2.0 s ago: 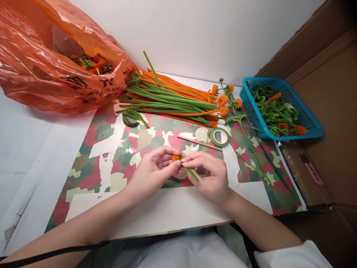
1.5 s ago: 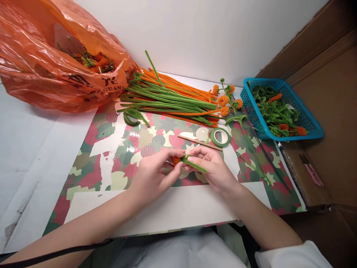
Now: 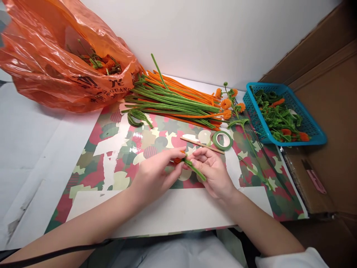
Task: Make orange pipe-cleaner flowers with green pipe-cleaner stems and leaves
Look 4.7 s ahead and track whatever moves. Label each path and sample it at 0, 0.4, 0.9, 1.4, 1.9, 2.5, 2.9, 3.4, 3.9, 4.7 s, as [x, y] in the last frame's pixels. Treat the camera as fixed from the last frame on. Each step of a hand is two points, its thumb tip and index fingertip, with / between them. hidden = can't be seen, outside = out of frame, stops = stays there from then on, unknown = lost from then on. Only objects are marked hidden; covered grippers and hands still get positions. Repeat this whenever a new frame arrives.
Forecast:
orange pipe-cleaner flower with short green stem: [186, 162] [187, 164] [188, 164] [186, 164] [182, 170] [181, 169] [186, 169] [184, 169] [184, 177] [183, 166]
left hand: [180, 163]/[186, 159] [179, 165]/[189, 164] [180, 166]/[189, 166] [181, 164]/[187, 163] [185, 173]/[184, 170] [184, 171]/[184, 170] [183, 169]/[184, 171] [182, 170]/[184, 175] [187, 174]/[182, 181] [181, 166]/[186, 168]
right hand: [191, 158]/[194, 155] [189, 166]/[186, 167] [189, 162]/[187, 172] [188, 165]/[187, 170] [188, 169]/[189, 175] [189, 169]/[187, 175] [186, 167]/[185, 177] [190, 168]/[186, 172] [184, 173]/[182, 173] [189, 163]/[185, 167]

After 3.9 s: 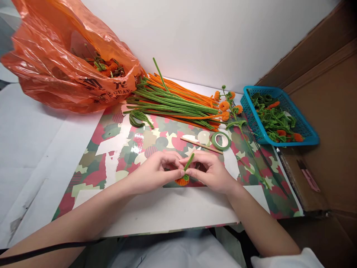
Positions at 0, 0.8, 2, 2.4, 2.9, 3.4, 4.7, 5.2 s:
orange pipe-cleaner flower with short green stem: [185, 176] [183, 165] [178, 192] [183, 164] [182, 169] [183, 188] [187, 176] [185, 176]
left hand: [187, 172]/[183, 179] [182, 165]/[186, 167] [180, 191]/[181, 193] [183, 167]/[186, 163] [186, 170]/[182, 177] [188, 189]/[187, 191] [194, 175]/[187, 179] [190, 172]/[181, 180]
right hand: [184, 171]/[183, 171] [189, 162]/[186, 166] [185, 187]/[184, 189] [188, 161]/[189, 167] [185, 165]/[189, 174] [185, 179]/[190, 185] [188, 168]/[194, 176] [188, 162]/[186, 167]

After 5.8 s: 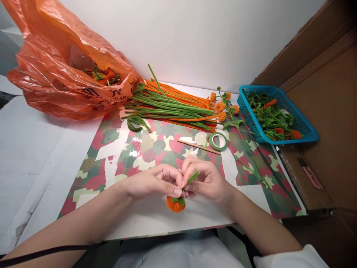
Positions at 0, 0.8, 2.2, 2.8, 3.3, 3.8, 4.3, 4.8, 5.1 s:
orange pipe-cleaner flower with short green stem: [178, 199] [176, 216] [182, 158] [183, 165] [183, 163] [184, 166] [185, 166] [184, 164] [183, 166]
left hand: [184, 196]/[181, 195] [183, 216]/[181, 215] [183, 159]/[182, 151] [186, 169]/[195, 161] [182, 164]/[184, 162] [180, 166]/[189, 163] [179, 165]/[189, 161] [181, 167]/[189, 159] [184, 168]/[184, 162]
right hand: [182, 188]/[183, 192] [180, 206]/[183, 208] [189, 163]/[190, 168] [189, 162]/[192, 171] [185, 167]/[189, 175] [186, 167]/[191, 175] [186, 164]/[193, 174] [188, 162]/[192, 171] [187, 165]/[187, 166]

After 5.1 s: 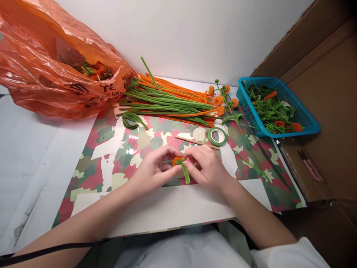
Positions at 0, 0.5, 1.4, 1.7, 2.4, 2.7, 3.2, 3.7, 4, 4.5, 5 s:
left hand: [182, 165]/[181, 159] [182, 163]/[183, 158] [177, 161]/[182, 155] [178, 162]/[182, 156] [181, 166]/[185, 154] [180, 162]/[188, 151] [177, 161]/[187, 152] [177, 166]/[190, 156] [179, 161]/[189, 153] [175, 160]/[181, 160] [175, 163]/[178, 165]
right hand: [185, 162]/[185, 163] [185, 163]/[181, 163] [184, 159]/[186, 167] [184, 159]/[186, 169] [184, 160]/[193, 171] [189, 157]/[194, 167] [186, 159]/[190, 170] [189, 161]/[196, 173] [185, 161]/[179, 159] [179, 167]/[183, 168] [182, 165]/[185, 172]

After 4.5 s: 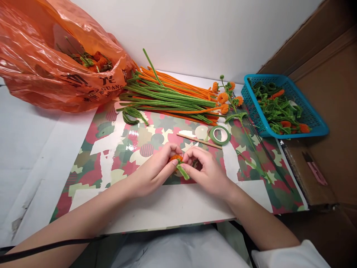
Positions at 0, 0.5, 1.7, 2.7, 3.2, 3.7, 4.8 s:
orange pipe-cleaner flower with short green stem: [178, 163] [178, 164] [182, 157] [180, 161] [176, 163] [177, 164] [184, 155]
left hand: [176, 158]/[182, 158] [176, 161]/[179, 163] [179, 159]/[185, 151] [180, 166]/[181, 160] [183, 166]/[180, 163] [179, 170]/[180, 162] [181, 159]/[181, 165]
right hand: [180, 165]/[184, 167] [183, 164]/[186, 171] [188, 158]/[188, 159] [187, 162]/[187, 163] [185, 163]/[185, 165] [184, 162]/[183, 163] [189, 155]/[189, 159]

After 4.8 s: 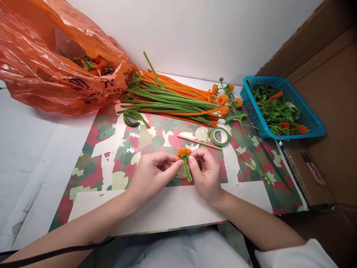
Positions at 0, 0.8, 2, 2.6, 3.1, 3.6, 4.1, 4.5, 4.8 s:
left hand: [182, 161]/[182, 167] [176, 162]/[174, 169] [175, 161]/[175, 167] [175, 158]/[175, 164] [182, 160]/[180, 154] [180, 161]/[181, 159] [180, 158]/[179, 157] stops
right hand: [190, 157]/[190, 161] [183, 161]/[186, 170] [183, 161]/[192, 173] [184, 159]/[185, 163] [186, 156]/[186, 160] [185, 160]/[188, 170] [185, 161]/[185, 164] [186, 165]/[180, 171] [188, 165]/[185, 168]

